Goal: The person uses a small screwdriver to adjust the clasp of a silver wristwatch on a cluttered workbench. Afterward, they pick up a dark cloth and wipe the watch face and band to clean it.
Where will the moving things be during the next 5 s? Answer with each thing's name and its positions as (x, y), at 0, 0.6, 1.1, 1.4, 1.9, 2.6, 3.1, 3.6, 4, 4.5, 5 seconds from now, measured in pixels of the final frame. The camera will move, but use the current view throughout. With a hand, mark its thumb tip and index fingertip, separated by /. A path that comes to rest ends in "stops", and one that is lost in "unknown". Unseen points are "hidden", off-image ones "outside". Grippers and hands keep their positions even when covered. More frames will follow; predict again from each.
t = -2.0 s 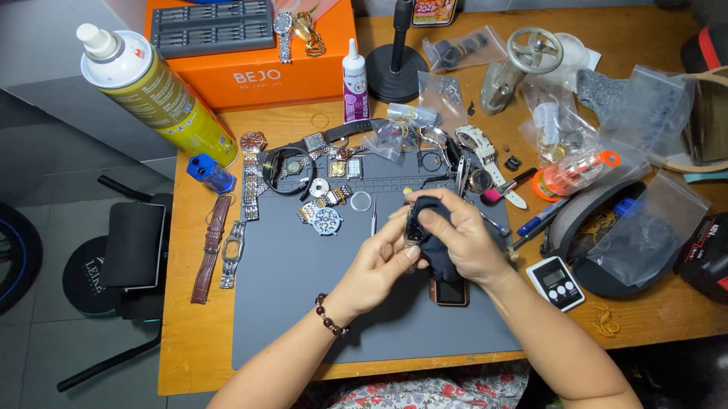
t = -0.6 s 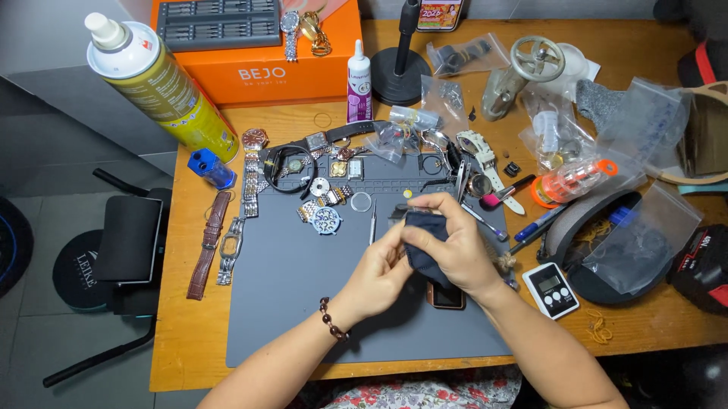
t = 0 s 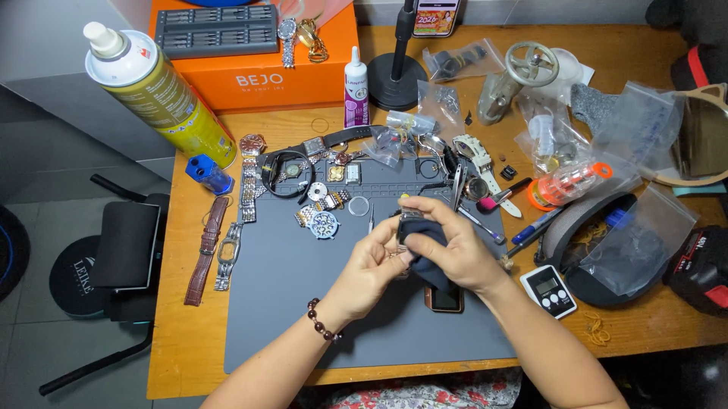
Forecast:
silver wristwatch with black dial: (408, 227) (409, 223) (407, 234) (399, 229) (393, 217) (402, 221) (402, 220) (409, 221) (416, 219) (412, 216) (413, 224)
dark cleaning cloth: (427, 250) (422, 254) (432, 250) (423, 250) (458, 235) (438, 253) (437, 254) (433, 259) (424, 259) (428, 258) (435, 271)
left hand: (407, 256)/(415, 218) (415, 262)/(422, 231) (415, 260)/(424, 223) (410, 256)/(417, 218) (402, 237)/(402, 196) (407, 242)/(408, 209) (409, 240)/(406, 206) (411, 249)/(415, 209) (410, 251)/(418, 213) (414, 255)/(421, 218) (413, 257)/(421, 224)
right hand: (403, 240)/(402, 200) (401, 238)/(400, 210) (408, 223)/(404, 206) (404, 226)/(402, 203) (451, 195)/(448, 194) (413, 221)/(422, 230) (408, 223)/(417, 220) (402, 235)/(399, 212) (401, 238)/(400, 211) (415, 221)/(405, 214) (411, 238)/(404, 217)

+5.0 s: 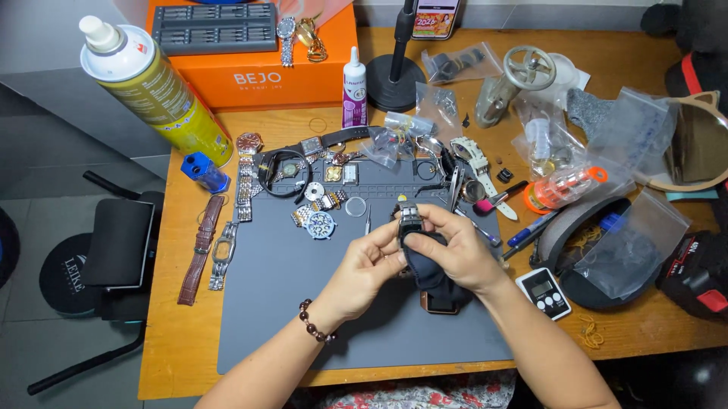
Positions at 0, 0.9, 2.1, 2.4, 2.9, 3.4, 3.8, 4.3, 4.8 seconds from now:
dark cleaning cloth: (431, 268) (426, 257) (426, 260) (479, 228) (435, 263) (432, 263) (428, 266) (435, 275) (438, 268)
left hand: (409, 254)/(417, 221) (403, 257)/(410, 222) (412, 261)/(418, 223) (407, 243)/(409, 207) (408, 252)/(408, 206) (412, 257)/(411, 213) (409, 254)/(414, 218) (410, 259)/(415, 257) (419, 266)/(432, 264)
right hand: (407, 235)/(400, 215) (403, 226)/(396, 214) (412, 219)/(408, 230) (483, 178)/(477, 195) (406, 217)/(406, 227) (405, 222)/(407, 236) (397, 236)/(408, 244) (407, 239)/(410, 233) (433, 221)/(423, 235)

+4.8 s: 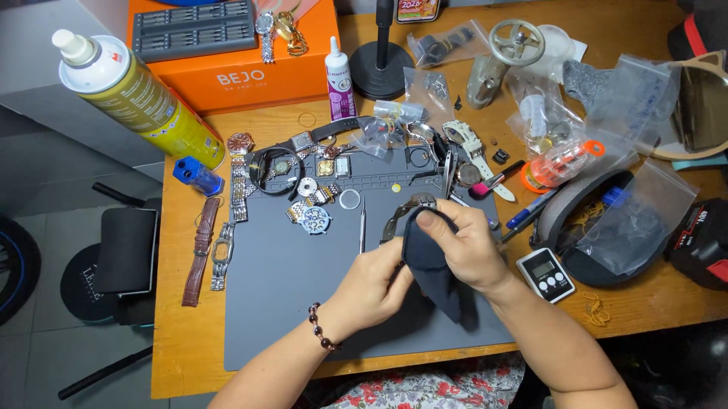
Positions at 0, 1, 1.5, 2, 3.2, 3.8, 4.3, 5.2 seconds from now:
silver wristwatch with black dial: (406, 210) (405, 225) (397, 223) (398, 219) (387, 220) (350, 206) (388, 211) (397, 216)
dark cleaning cloth: (430, 261) (430, 288) (423, 292) (423, 288) (424, 294) (431, 288) (423, 279) (416, 288)
left hand: (411, 261)/(424, 258) (414, 259)/(411, 217) (416, 269)/(412, 205) (412, 282)/(411, 214) (363, 217)/(408, 208) (358, 220)/(351, 174) (398, 260)/(400, 197) (408, 282)/(408, 200)
right hand: (423, 215)/(414, 229) (402, 248)/(408, 251) (396, 244)/(409, 250) (396, 238)/(403, 245) (393, 236)/(407, 256) (435, 256)/(424, 251) (390, 238)/(394, 229) (395, 233)/(413, 247)

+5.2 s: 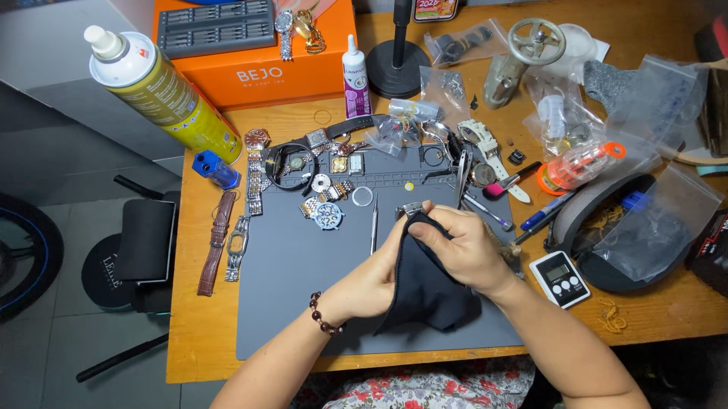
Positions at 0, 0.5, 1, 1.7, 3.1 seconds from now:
silver wristwatch with black dial: (409, 211) (395, 231) (379, 215) (404, 209) (409, 215)
dark cleaning cloth: (428, 284) (465, 205) (577, 219) (444, 279) (441, 284)
left hand: (419, 278)/(421, 196) (402, 260)/(407, 193) (393, 233)/(394, 189) (412, 246)/(404, 190) (426, 271)/(418, 212)
right hand: (408, 228)/(425, 243) (509, 165)/(500, 175) (614, 172)/(605, 146) (411, 231)/(408, 227) (406, 233)/(419, 244)

